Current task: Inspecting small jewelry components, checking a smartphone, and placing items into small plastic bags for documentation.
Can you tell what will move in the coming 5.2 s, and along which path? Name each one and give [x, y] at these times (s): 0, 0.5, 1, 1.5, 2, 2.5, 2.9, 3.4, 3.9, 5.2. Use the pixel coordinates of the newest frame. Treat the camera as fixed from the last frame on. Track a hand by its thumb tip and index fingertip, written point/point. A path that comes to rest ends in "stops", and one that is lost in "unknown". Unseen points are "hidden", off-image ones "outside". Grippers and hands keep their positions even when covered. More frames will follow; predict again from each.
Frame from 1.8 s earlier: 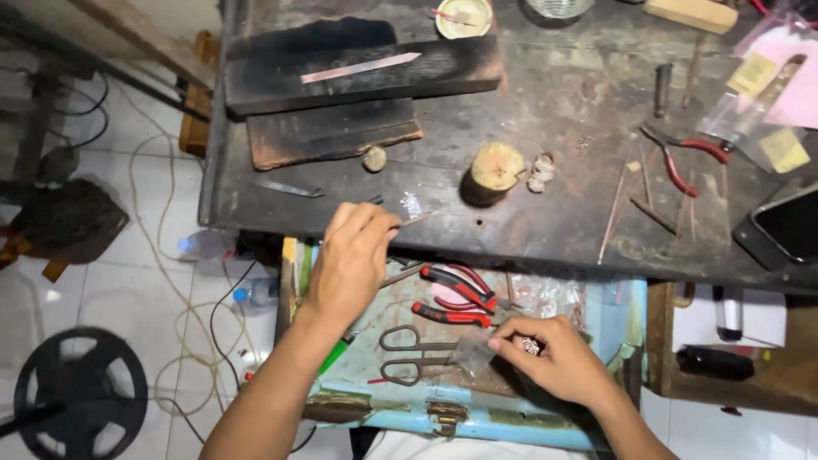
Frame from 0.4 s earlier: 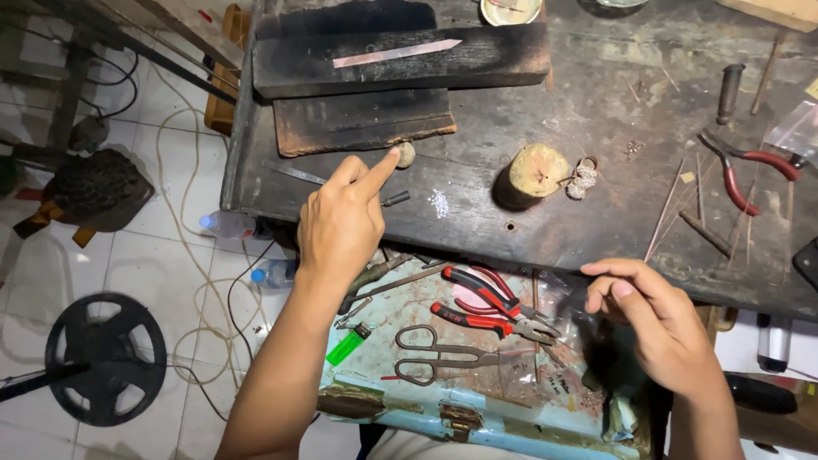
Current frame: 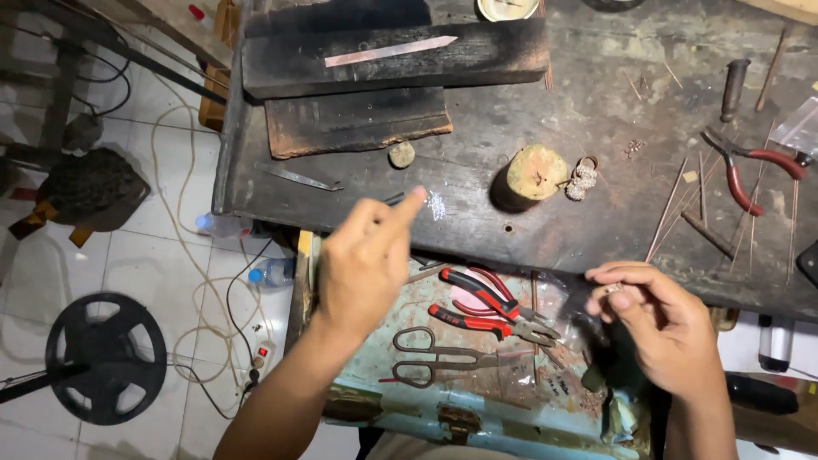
ornate cluster ring: [611, 290] [612, 274] [593, 274] [591, 268] [577, 262] [578, 265] [579, 264] [553, 266] [552, 281] [518, 157]
left hand: [402, 218]/[420, 193] [408, 213]/[421, 194] [408, 211]/[423, 195] [411, 211]/[424, 194] [417, 206]/[428, 197] [414, 206]/[429, 196] [414, 207]/[429, 196] [415, 204]/[428, 190] [415, 202]/[430, 191] [470, 172]/[484, 154]
right hand: [617, 295]/[599, 284] [602, 280]/[603, 267] [582, 287]/[585, 267] [581, 290]/[589, 259] [555, 274]/[573, 242] [559, 277]/[573, 248] [559, 276]/[574, 248] [534, 279]/[555, 254] [527, 297]/[552, 270] [501, 173]/[520, 147]

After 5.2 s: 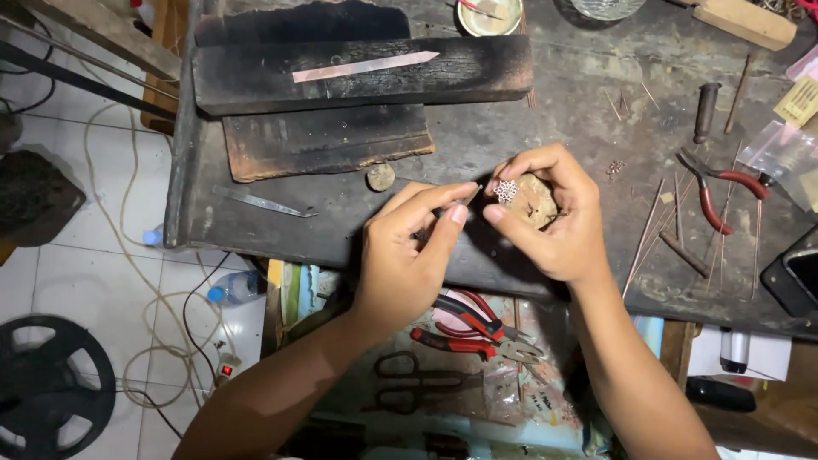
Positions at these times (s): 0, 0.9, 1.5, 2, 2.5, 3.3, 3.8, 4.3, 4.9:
thin metal setting tool: [458, 204] [474, 208] hidden hidden hidden hidden hidden hidden hidden
left hand: [458, 208]/[472, 188] [473, 211]/[487, 187] [472, 207]/[488, 188] [471, 204]/[495, 190] [472, 206]/[496, 191] [473, 207]/[496, 193] stops
right hand: [488, 206]/[508, 179] [505, 203]/[519, 184] [504, 203]/[518, 187] stops

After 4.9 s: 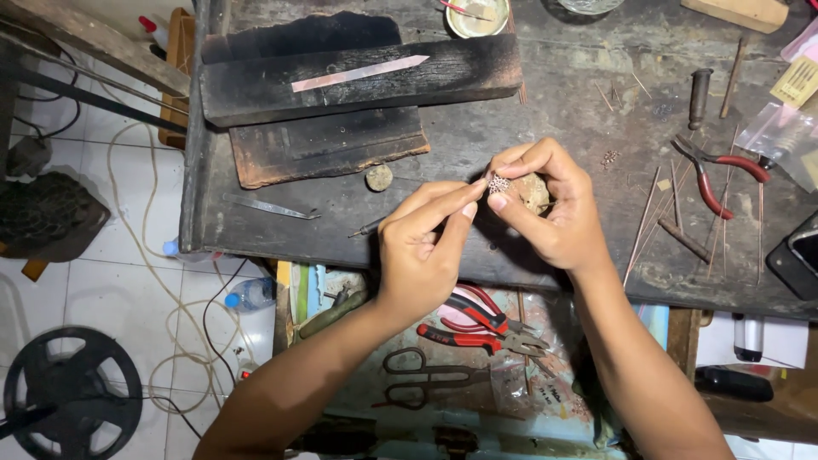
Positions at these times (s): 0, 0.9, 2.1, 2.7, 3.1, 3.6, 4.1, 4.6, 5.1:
left hand: [469, 202]/[485, 187] [471, 201]/[483, 185] [465, 200]/[477, 173] [466, 205]/[482, 175] [470, 205]/[480, 176] [471, 201]/[486, 179] [465, 194]/[486, 175] [461, 194]/[489, 177] [455, 193]/[488, 183]

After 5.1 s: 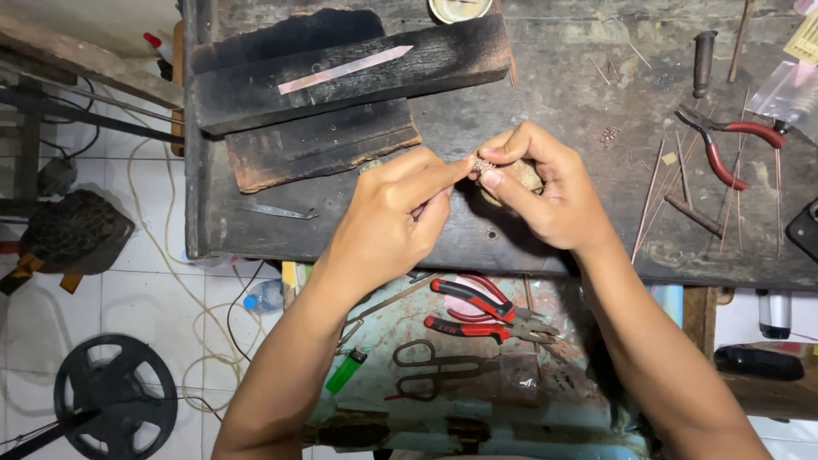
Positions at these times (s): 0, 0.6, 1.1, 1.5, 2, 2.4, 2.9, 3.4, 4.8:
ornate cluster ring: [483, 166] [478, 167] [481, 165] [480, 164] [480, 165] [478, 166] [478, 166] [481, 173] [480, 192]
left hand: [441, 183]/[473, 170] [339, 205]/[350, 191] [340, 207]/[357, 178] [380, 239]/[394, 220] [386, 226]/[397, 216] [386, 227]/[396, 215] [389, 225]/[398, 215] [390, 226]/[399, 216] [439, 197]/[457, 177]
right hand: [485, 176]/[492, 165] [485, 176]/[488, 153] [488, 174]/[491, 152] [487, 173]/[492, 150] [488, 175]/[493, 151] [487, 177]/[492, 153] [484, 177]/[489, 152] [477, 186]/[483, 155] [465, 204]/[485, 181]

